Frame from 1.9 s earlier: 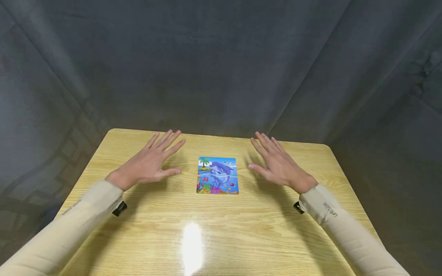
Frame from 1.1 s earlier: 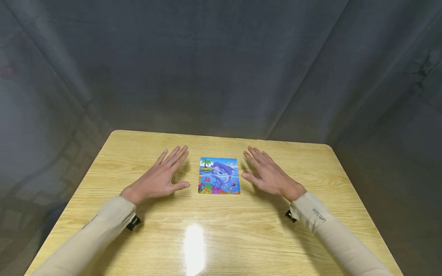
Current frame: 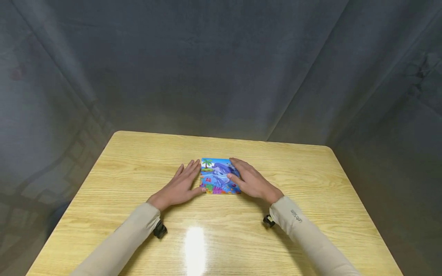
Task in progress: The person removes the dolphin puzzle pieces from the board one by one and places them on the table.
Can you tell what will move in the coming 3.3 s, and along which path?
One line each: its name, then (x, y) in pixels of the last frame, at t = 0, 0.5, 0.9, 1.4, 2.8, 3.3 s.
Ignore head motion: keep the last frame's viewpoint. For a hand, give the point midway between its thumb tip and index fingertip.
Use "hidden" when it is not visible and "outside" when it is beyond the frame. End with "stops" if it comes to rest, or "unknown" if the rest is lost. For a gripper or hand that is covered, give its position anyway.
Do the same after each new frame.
right hand: (231, 167) (223, 170) (217, 172) (213, 169) (212, 165) (213, 161)

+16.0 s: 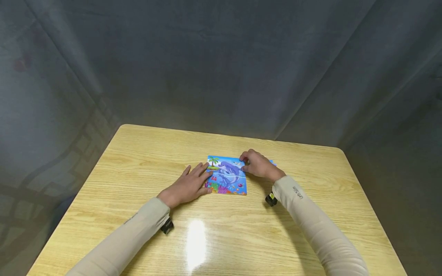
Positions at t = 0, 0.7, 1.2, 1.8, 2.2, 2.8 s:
blue sky corner puzzle piece: (238, 165) (238, 165) (238, 164) (237, 164) (241, 165) (254, 164)
right hand: (243, 167) (241, 167) (239, 166) (241, 163) (246, 162) (260, 162)

